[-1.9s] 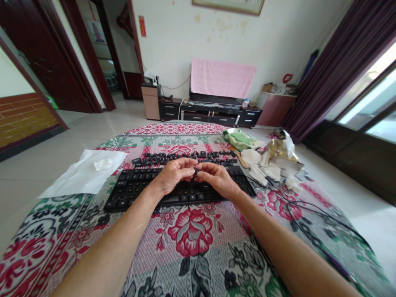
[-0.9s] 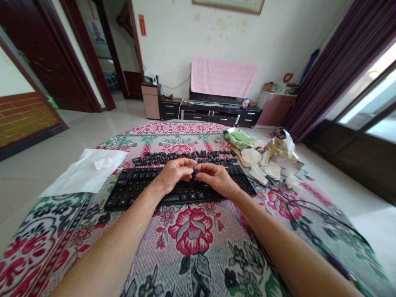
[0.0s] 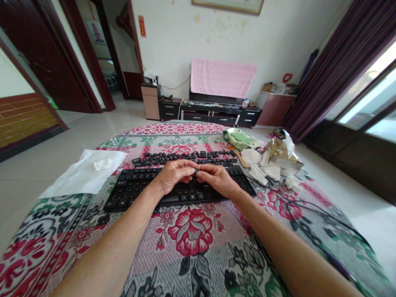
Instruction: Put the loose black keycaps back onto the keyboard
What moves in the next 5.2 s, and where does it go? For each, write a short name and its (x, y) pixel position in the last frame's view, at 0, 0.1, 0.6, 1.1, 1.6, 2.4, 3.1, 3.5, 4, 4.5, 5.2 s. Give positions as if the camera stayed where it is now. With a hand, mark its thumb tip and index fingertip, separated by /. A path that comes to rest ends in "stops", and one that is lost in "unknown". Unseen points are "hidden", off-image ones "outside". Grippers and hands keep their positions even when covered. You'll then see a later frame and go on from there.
black keycap: (196, 172) (196, 172) (195, 173) (195, 172) (197, 172) (210, 185) (219, 197) (220, 197) (219, 197) (219, 198) (216, 200)
left hand: (193, 171)/(196, 167) (194, 172)/(195, 168) (194, 171)/(193, 167) (193, 171)/(194, 167) (196, 173)/(197, 168) (206, 182)/(208, 173) (203, 180)/(206, 177) stops
right hand: (199, 175)/(192, 168) (198, 176)/(192, 168) (198, 178)/(191, 169) (198, 176)/(194, 169) (199, 171)/(197, 171) (212, 185)/(204, 181) (224, 196)/(218, 197) (225, 194)/(218, 198) (222, 191)/(221, 196) (223, 193)/(222, 198) (221, 193)/(218, 198)

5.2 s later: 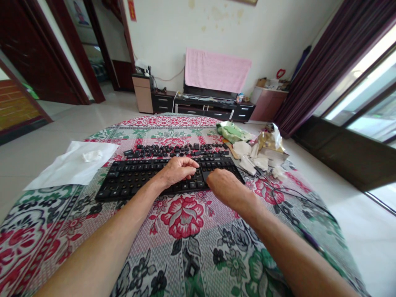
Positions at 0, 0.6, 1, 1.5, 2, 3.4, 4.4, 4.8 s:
black keycap: hidden hidden hidden hidden (205, 153) (202, 168) (204, 171) (209, 183)
left hand: (195, 171)/(198, 169) (184, 164)/(186, 162) (180, 166)/(184, 159) (178, 167)/(183, 160) (179, 164)/(185, 157) (200, 169)/(205, 157) (204, 175)/(207, 157) (202, 171)/(204, 164)
right hand: (212, 181)/(210, 186) (232, 161)/(230, 160) (231, 162)/(231, 167) (209, 155)/(206, 156) (207, 152)/(205, 154) (208, 171)/(202, 167) (209, 175)/(200, 168) (215, 184)/(209, 183)

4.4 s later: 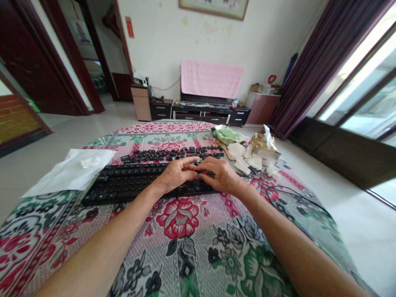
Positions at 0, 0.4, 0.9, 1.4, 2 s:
black keycap: (198, 172) (203, 183) (203, 187) stops
left hand: (197, 175)/(200, 159) (196, 172)/(198, 165) (196, 173)/(199, 167) (196, 174)/(200, 169) (190, 167)/(194, 165)
right hand: (202, 175)/(193, 169) (208, 184)/(203, 183) (207, 189)/(204, 189) (207, 188)/(203, 190) (209, 168)/(208, 174)

